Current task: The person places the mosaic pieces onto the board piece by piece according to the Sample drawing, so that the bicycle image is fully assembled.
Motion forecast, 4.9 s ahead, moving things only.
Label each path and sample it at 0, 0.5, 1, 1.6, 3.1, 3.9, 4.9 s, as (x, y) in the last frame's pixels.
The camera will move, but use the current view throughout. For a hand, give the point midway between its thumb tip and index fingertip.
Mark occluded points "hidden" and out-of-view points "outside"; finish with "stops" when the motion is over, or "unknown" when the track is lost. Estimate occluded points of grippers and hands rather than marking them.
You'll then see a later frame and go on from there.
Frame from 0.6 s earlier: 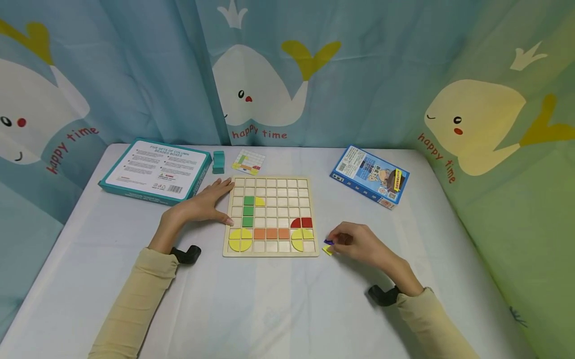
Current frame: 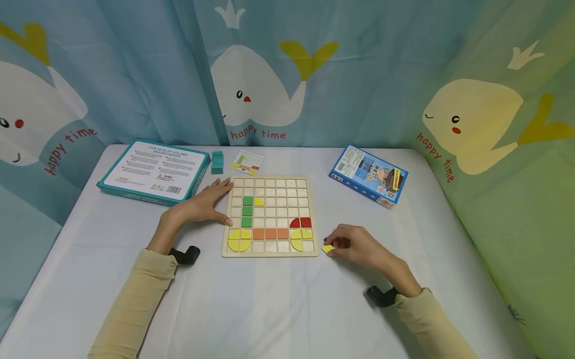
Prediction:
yellow quarter-circle tile: (328, 248) (328, 254) (319, 243) (311, 241) (308, 245) stops
small dark blue tile: (326, 241) (326, 241) (326, 241) (326, 241) (326, 241) (327, 239) (297, 236)
right hand: (338, 250) (338, 251) (330, 243) (325, 240) (340, 236) (337, 241) (309, 235)

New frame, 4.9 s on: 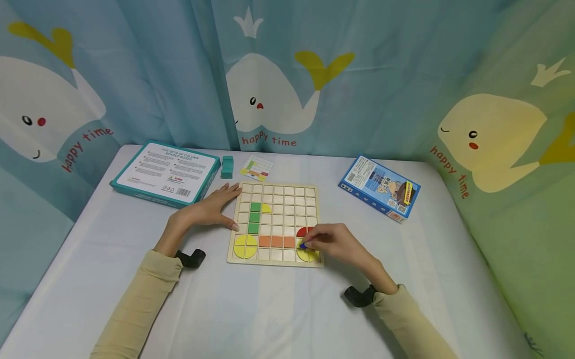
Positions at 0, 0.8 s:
small dark blue tile: (304, 246) (278, 254)
right hand: (316, 246) (292, 253)

